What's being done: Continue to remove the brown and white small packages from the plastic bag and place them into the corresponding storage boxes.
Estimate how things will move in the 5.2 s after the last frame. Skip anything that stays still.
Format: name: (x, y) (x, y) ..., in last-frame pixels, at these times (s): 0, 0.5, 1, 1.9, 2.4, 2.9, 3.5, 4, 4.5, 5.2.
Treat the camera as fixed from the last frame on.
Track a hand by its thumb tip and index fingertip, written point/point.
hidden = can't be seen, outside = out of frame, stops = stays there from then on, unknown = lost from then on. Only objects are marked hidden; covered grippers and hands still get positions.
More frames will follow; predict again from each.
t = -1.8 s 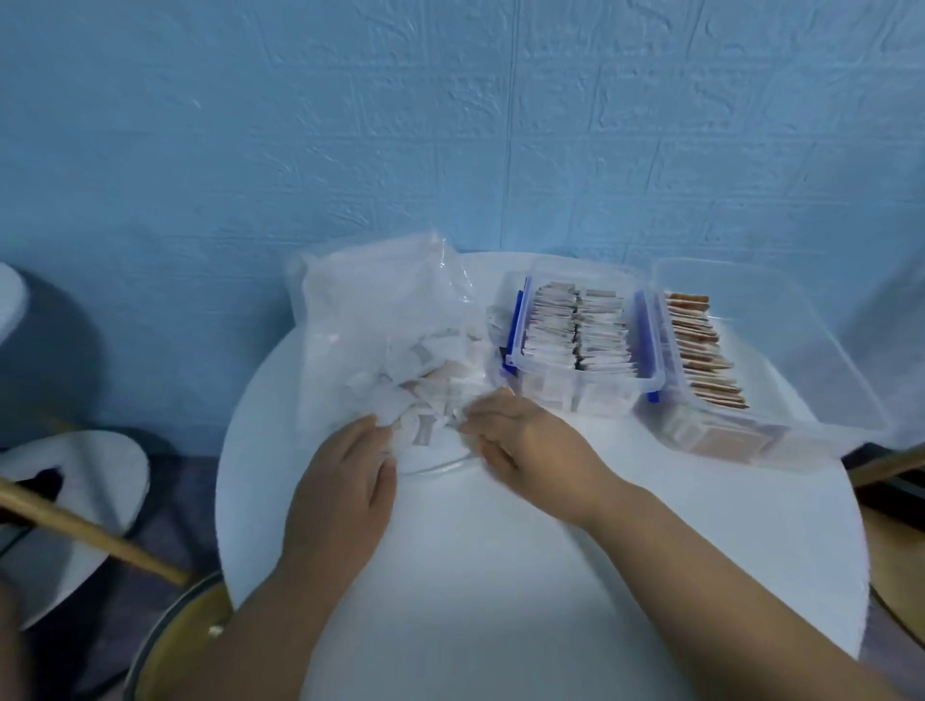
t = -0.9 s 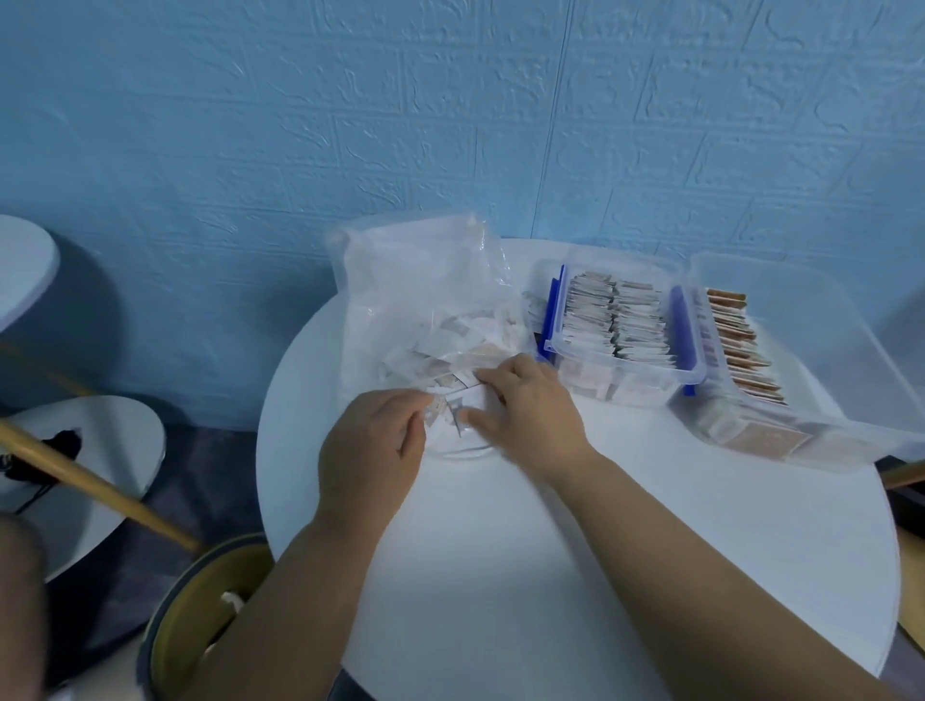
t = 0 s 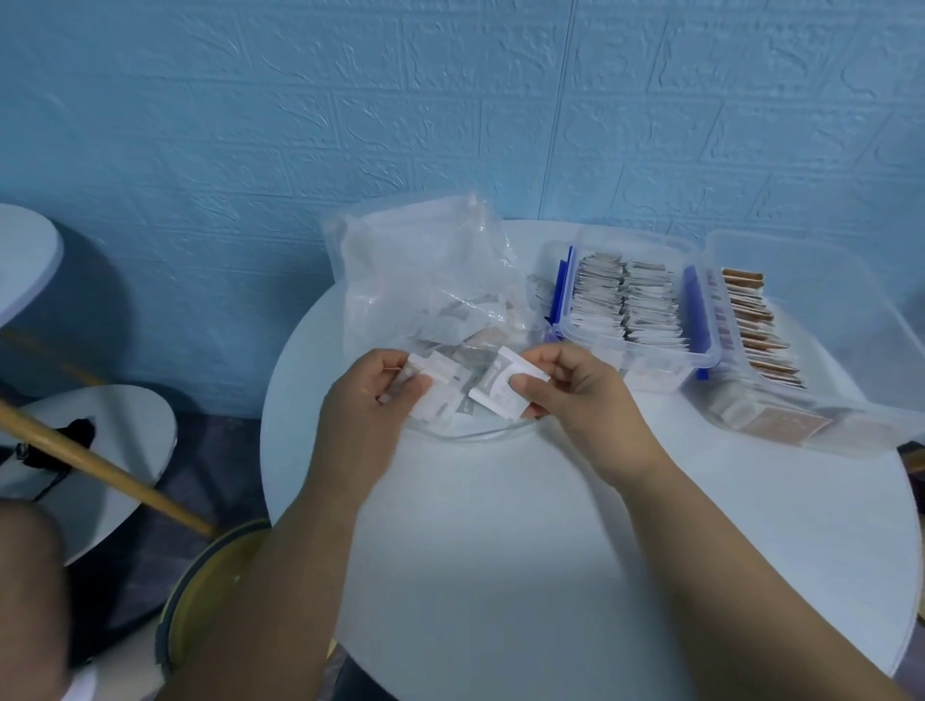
stack of white packets: (432, 383) (410, 370) (424, 374) (423, 374) (616, 425) (606, 437) (661, 307) (638, 231) (594, 239) (597, 238)
white packet: hidden hidden hidden hidden hidden hidden hidden (678, 245) (657, 276) (653, 267)
left hand: (426, 376)/(421, 366) (409, 363)/(394, 352) (414, 373)/(398, 352) (411, 373)/(401, 356) (613, 444)/(617, 418) (605, 444)/(592, 381) (641, 313)/(667, 299) (620, 232)/(638, 230) (579, 238)/(586, 244) (585, 237)/(599, 240)
right hand: (513, 381)/(511, 365) (492, 391)/(482, 376) (497, 423)/(489, 424) (499, 396)/(495, 391) (614, 436)/(638, 387) (613, 448)/(605, 390) (666, 310)/(708, 284) (668, 247)/(699, 238) (665, 274)/(664, 266) (664, 261)/(664, 252)

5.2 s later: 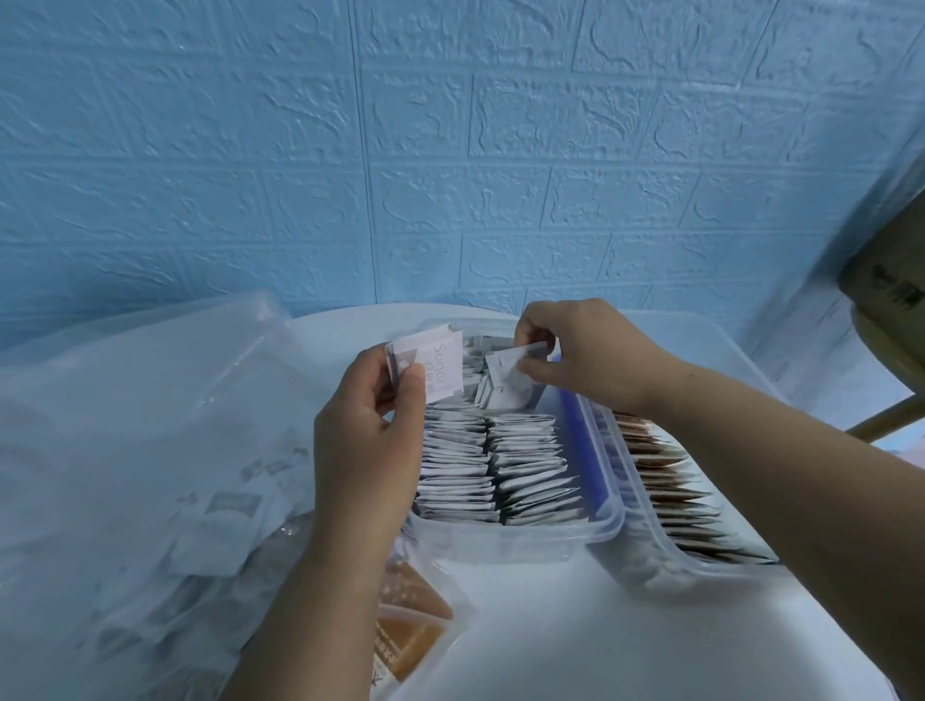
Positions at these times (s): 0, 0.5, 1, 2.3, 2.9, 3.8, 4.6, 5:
white packet: hidden hidden hidden (493, 334) (523, 376) (522, 360) (526, 379) (519, 369)
left hand: (414, 361)/(432, 366) (416, 359)/(431, 368) (420, 360)/(434, 371) (432, 358)/(444, 366) (425, 356)/(434, 364) stops
right hand: (525, 363)/(523, 355) (516, 365)/(521, 350) (521, 370)/(512, 370) (498, 345)/(505, 333) (529, 370)/(524, 361) (524, 354)/(524, 341) (533, 378)/(525, 371) (527, 363)/(527, 354)

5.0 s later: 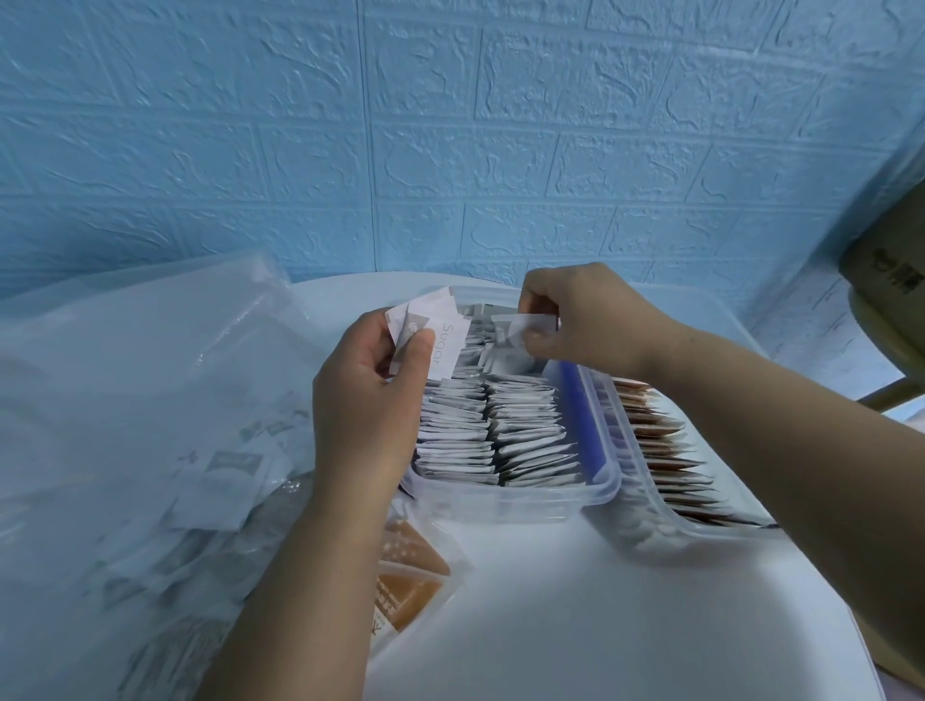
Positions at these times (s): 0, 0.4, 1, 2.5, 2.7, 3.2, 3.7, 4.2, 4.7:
stack of white packets: (432, 331) (432, 331) (432, 332) (400, 322) stops
white packet: (520, 338) (511, 351) (515, 358) hidden hidden hidden hidden hidden hidden
white packet: hidden hidden hidden (464, 332) (468, 332) (473, 330) (463, 337) (466, 349) (464, 352)
left hand: (425, 322)/(429, 319) (424, 322)/(430, 318) (427, 321)/(434, 324) (379, 309)/(396, 319) (379, 309)/(399, 323) (382, 310)/(403, 321) (384, 309)/(404, 320) (384, 309)/(401, 317) (383, 312)/(403, 326)
right hand: (529, 333)/(529, 323) (518, 345)/(513, 336) (519, 350)/(515, 344) (472, 319)/(452, 316) (481, 321)/(460, 320) (486, 328)/(478, 317) (463, 329)/(441, 326) (474, 344)/(465, 335) (457, 335)/(456, 332)

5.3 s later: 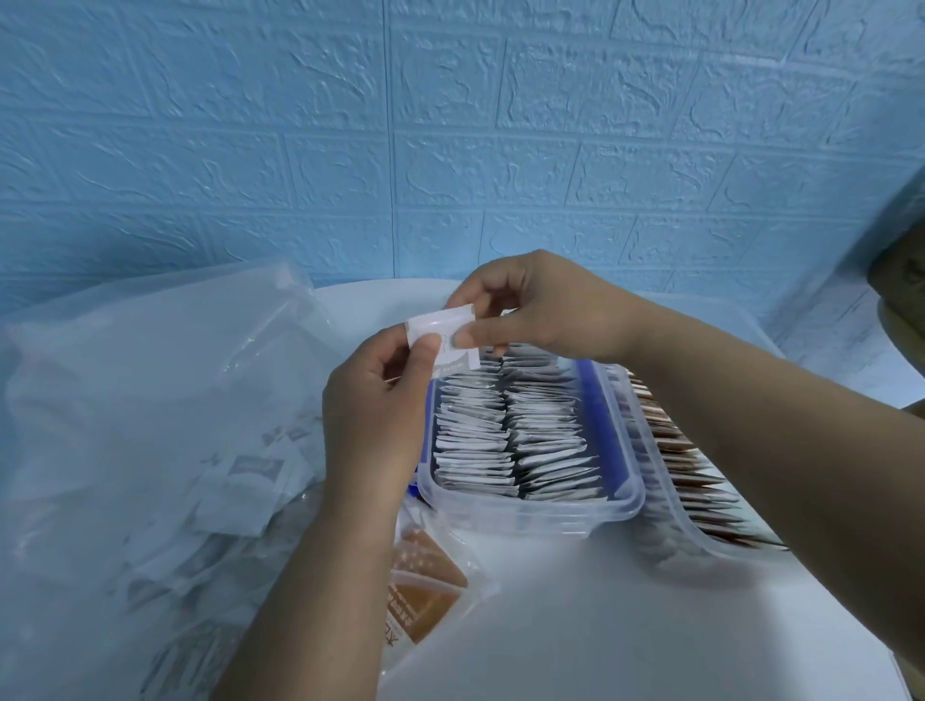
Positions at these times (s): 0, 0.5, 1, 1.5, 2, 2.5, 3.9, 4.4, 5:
stack of white packets: (444, 338) (472, 369) (475, 349) (475, 336) (475, 334) (477, 334) (467, 358) (473, 373) (473, 373)
left hand: (429, 322)/(448, 330) (423, 338)/(439, 338) (422, 338)/(439, 337) (424, 337)/(444, 344) (422, 338)/(441, 341) (420, 337)/(437, 332) (417, 337)/(432, 322) (229, 604)/(260, 662) outside/(291, 656)
right hand: (456, 343)/(446, 320) (491, 370)/(492, 362) (489, 346)/(488, 336) (489, 331)/(489, 316) (478, 332)/(485, 324) (486, 338)/(495, 328) (459, 351)/(470, 350) (332, 638)/(312, 634) (337, 685)/(348, 597)

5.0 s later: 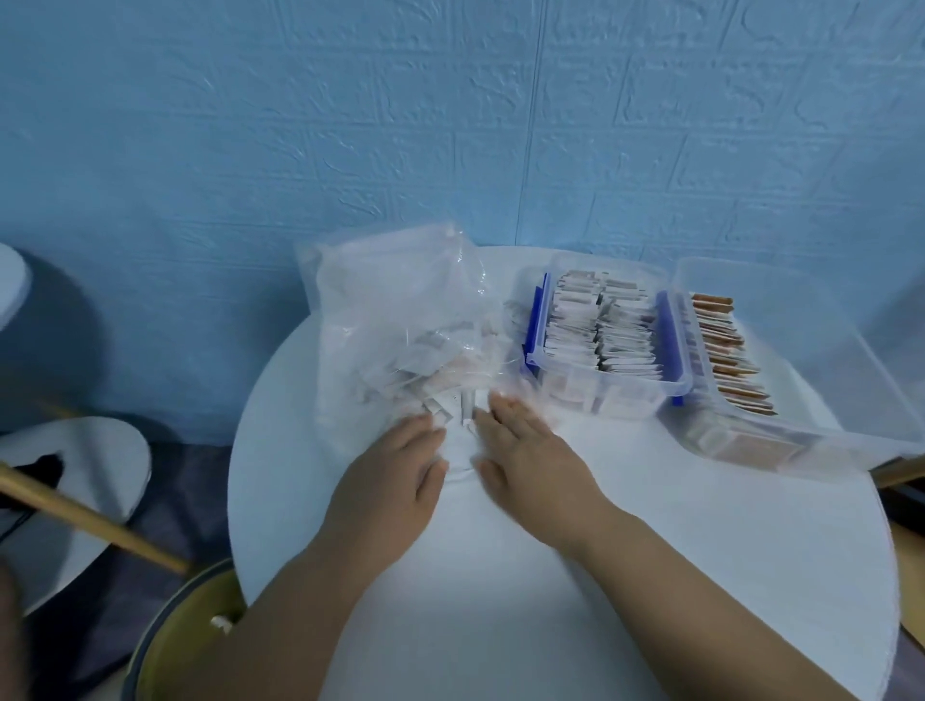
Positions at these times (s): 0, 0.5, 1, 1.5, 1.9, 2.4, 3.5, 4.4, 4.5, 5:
stack of brown packets: hidden (423, 444) (378, 423) (383, 410) (373, 385) (372, 386) (373, 393) (360, 391) (360, 391) (471, 427)
left hand: (445, 462)/(447, 448) (430, 451)/(417, 395) (359, 398)/(362, 395) (379, 406)/(370, 392) (362, 390)/(347, 373) (360, 392)/(347, 374) (361, 389)/(362, 375) (354, 386)/(331, 370) (355, 388)/(333, 370) (443, 411)/(441, 391)
right hand: (477, 457)/(479, 429) (469, 448)/(489, 386) (519, 385)/(514, 396) (442, 431)/(432, 428) (469, 434)/(472, 442) (415, 439)/(442, 407) (434, 389)/(438, 388) (416, 436)/(422, 423) (425, 426)/(431, 437) (546, 436)/(539, 447)

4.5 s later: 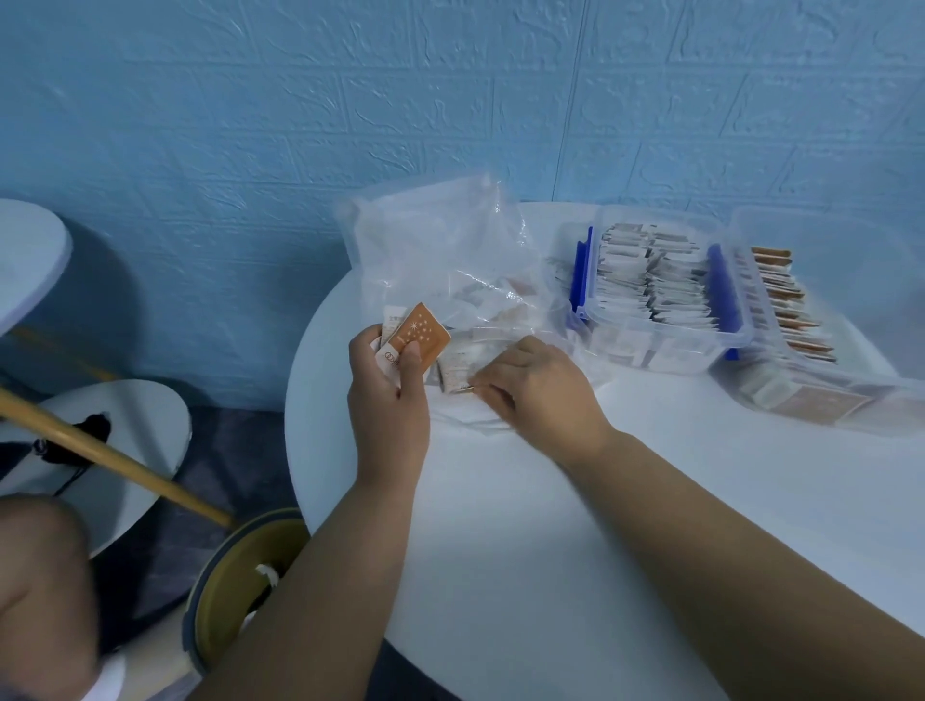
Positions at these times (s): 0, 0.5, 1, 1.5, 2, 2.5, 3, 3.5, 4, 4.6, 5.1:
stack of brown packets: (413, 341) (526, 376) (645, 436) (631, 449) (625, 461) (815, 400) (924, 324) (888, 374) stops
left hand: (408, 338)/(384, 322) (497, 361)/(494, 343) (637, 448)/(645, 416) (633, 467)/(639, 411) (618, 475)/(621, 435) (812, 413)/(833, 369) (826, 360)/(815, 351) (823, 363)/(825, 351) (823, 364)/(824, 350) (498, 422)/(479, 407) (495, 394)/(484, 367)
right hand: (475, 378)/(478, 390) (604, 386)/(598, 397) (680, 395)/(682, 405) (649, 407)/(624, 401) (626, 473)/(623, 438) (830, 413)/(829, 378) outside/(897, 287) (879, 369)/(867, 349) (875, 345)/(848, 350) (564, 405)/(539, 396) (524, 401)/(519, 364)

